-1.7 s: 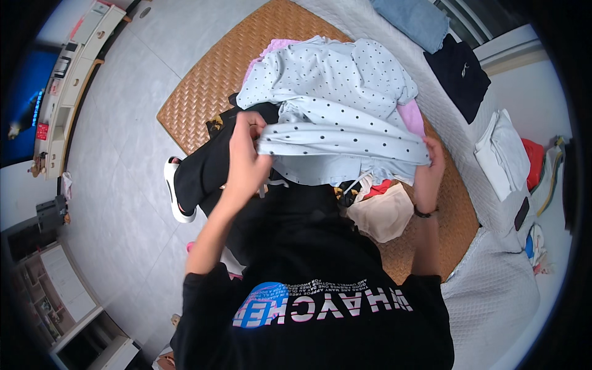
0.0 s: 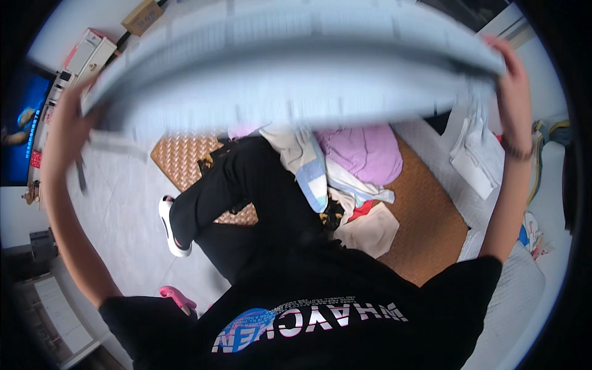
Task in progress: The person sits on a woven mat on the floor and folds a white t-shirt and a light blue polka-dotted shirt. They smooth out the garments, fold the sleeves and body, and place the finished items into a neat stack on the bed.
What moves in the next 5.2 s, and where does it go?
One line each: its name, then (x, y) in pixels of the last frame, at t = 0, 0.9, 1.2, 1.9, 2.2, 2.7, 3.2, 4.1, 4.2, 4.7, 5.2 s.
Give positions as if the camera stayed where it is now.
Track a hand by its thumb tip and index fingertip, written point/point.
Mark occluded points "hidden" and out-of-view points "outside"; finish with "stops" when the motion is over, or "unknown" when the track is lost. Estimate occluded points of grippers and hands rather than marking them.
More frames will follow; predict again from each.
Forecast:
light blue polka-dotted shirt: (291, 69) (284, 175) (289, 174) (291, 170) (300, 167) (300, 165) (290, 171) (275, 164) stops
left hand: (106, 103)/(113, 69) (318, 115)/(323, 102) (324, 119)/(325, 103) (323, 118)/(320, 105) (357, 121)/(354, 114) (361, 111)/(358, 114) (349, 113)/(363, 109) (199, 142)/(199, 138) (190, 151)/(190, 148) (329, 145)/(332, 133) (360, 150)/(347, 138)
right hand: (491, 64)/(482, 43) (352, 136)/(357, 141) (360, 141)/(363, 144) (363, 119)/(368, 113) (365, 114)/(371, 108) (356, 138)/(356, 136) (360, 147)/(366, 146) (348, 151)/(354, 145) (359, 141)/(366, 139) (355, 143)/(350, 131) (359, 132)/(358, 127)

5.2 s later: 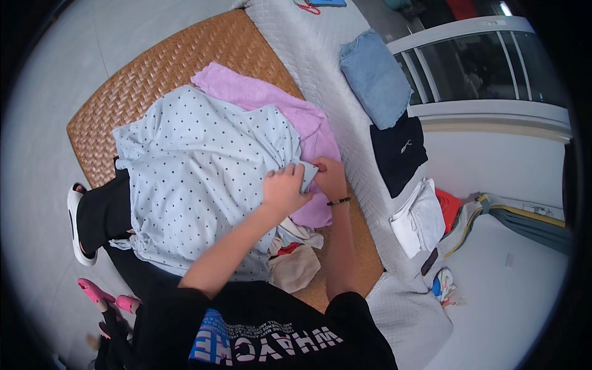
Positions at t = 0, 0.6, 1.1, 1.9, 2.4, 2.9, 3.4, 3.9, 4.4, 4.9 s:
light blue polka-dotted shirt: (208, 180) (222, 179) (215, 171) (228, 183) (218, 159) (188, 185) (178, 181) (173, 179) (188, 192) (207, 191)
left hand: (306, 191)/(297, 174) (315, 196)/(323, 187) (284, 189)/(289, 166) (260, 118)/(283, 99) (124, 141)/(117, 142) (129, 138)/(122, 137) (123, 157)/(114, 150) (110, 157)/(107, 148) (141, 194)/(140, 189) (146, 242)/(139, 234)
right hand: (311, 168)/(312, 162) (326, 156)/(322, 149) (305, 146)/(308, 143) (304, 151)/(313, 149) (100, 221)/(78, 162) (124, 133)/(119, 121) (120, 118)/(113, 114) (120, 106)/(117, 100) (205, 115)/(202, 107) (259, 258)/(264, 268)

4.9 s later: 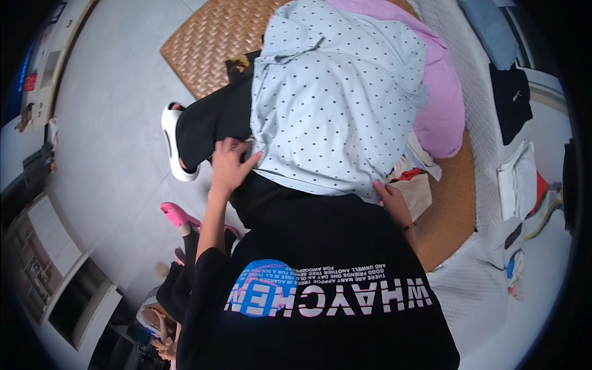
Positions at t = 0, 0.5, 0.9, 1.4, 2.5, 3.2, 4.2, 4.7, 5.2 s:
light blue polka-dotted shirt: (333, 102) (336, 102) (339, 103) (339, 112) (336, 111) (341, 105) (336, 101) (350, 103) (350, 104)
left hand: (257, 154)/(248, 146) (248, 161)/(253, 149) (238, 160)/(236, 146) (216, 170)/(214, 157) (206, 173)/(210, 164) (236, 168)/(242, 166) (210, 174)/(229, 168) (394, 76)/(378, 66) (399, 82)/(385, 82)
right hand: (377, 182)/(377, 195) (377, 205)/(380, 180) (392, 186)/(394, 188) (382, 208)/(400, 185) (400, 209)/(404, 203) (404, 201)/(406, 195) (392, 210)/(382, 198) (410, 111)/(416, 93) (407, 115)/(412, 107)

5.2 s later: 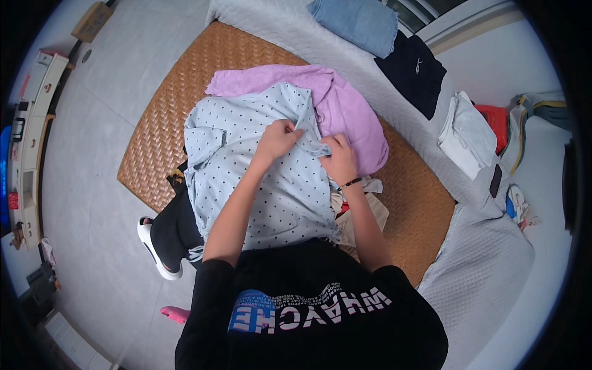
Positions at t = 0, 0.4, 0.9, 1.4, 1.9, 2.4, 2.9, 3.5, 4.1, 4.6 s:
light blue polka-dotted shirt: (268, 174) (263, 174) (258, 174) (258, 172) (255, 172) (254, 176) (257, 176) (246, 132) stops
left hand: (301, 133)/(292, 138) (286, 148)/(274, 146) (289, 136)/(288, 115) (208, 238)/(203, 238) (212, 243)/(201, 230) (198, 257)/(206, 247) (201, 262)/(206, 248) (158, 125)/(167, 127) (194, 127)/(183, 112) (188, 136)/(190, 127)
right hand: (324, 154)/(324, 145) (314, 163)/(316, 154) (313, 178)/(314, 161) (331, 226)/(331, 224) (350, 226)/(349, 217) (365, 222)/(350, 216) (351, 228)/(341, 216) (331, 87)/(331, 85) (311, 99)/(320, 81) (286, 93)/(287, 89)

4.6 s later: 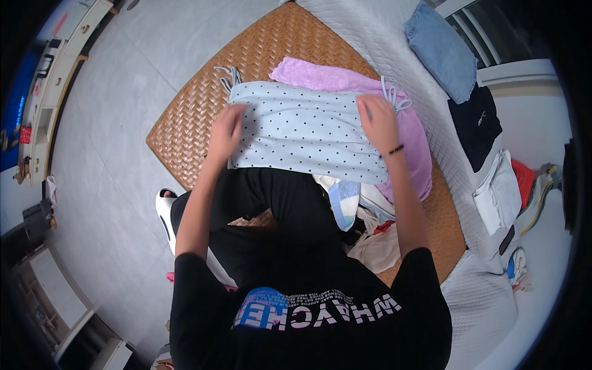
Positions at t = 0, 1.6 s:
left hand: (241, 118)/(245, 109) (318, 148)/(327, 141)
right hand: (359, 106)/(359, 101) (315, 108)/(308, 98)

